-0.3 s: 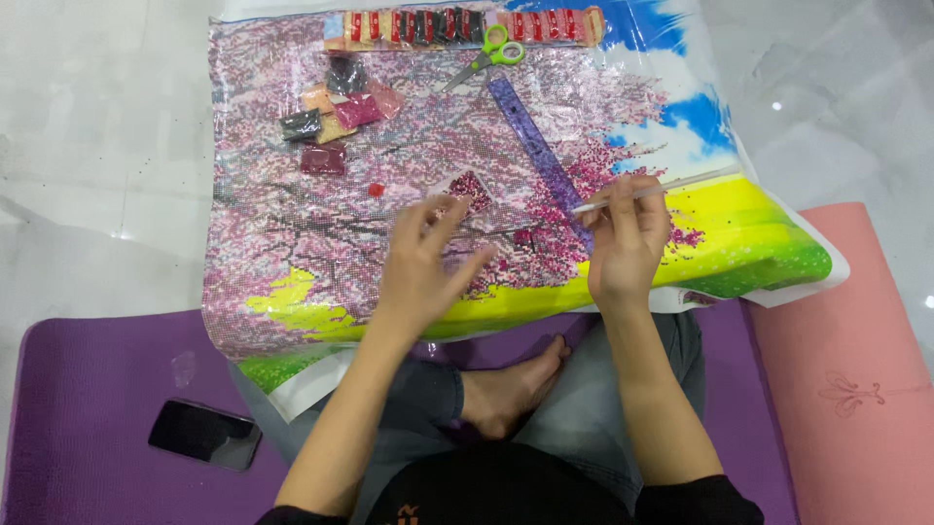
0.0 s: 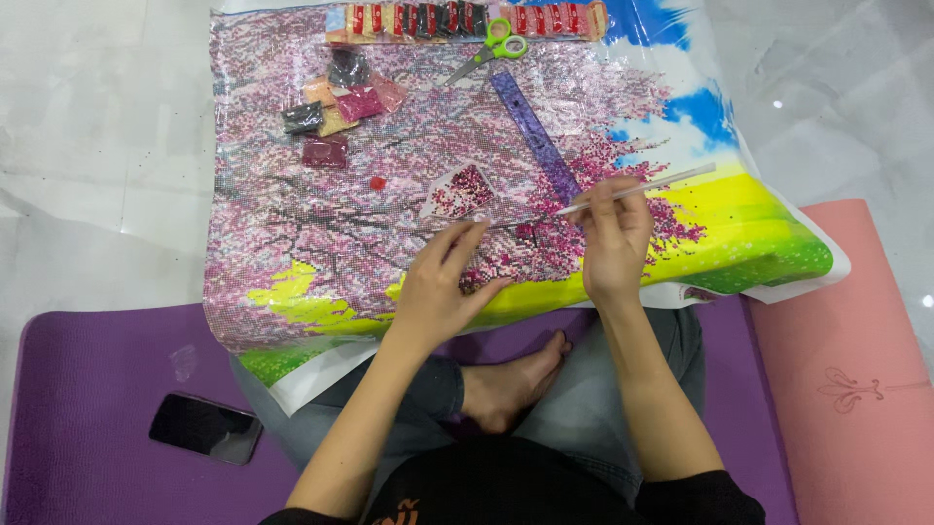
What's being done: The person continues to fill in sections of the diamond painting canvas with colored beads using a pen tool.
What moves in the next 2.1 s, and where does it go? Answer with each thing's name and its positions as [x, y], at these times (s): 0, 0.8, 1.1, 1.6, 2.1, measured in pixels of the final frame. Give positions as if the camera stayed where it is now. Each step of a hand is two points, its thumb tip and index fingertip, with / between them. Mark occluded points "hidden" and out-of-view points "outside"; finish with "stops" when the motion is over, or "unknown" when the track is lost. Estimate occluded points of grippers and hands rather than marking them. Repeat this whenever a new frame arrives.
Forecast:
white diamond painting pen: [638, 188] [580, 209] [575, 212] [564, 216] [561, 218]
right hand: [606, 184]/[593, 196] [547, 220]/[542, 234] [544, 222]/[540, 235] [537, 228]/[536, 242] [534, 229]/[533, 240]

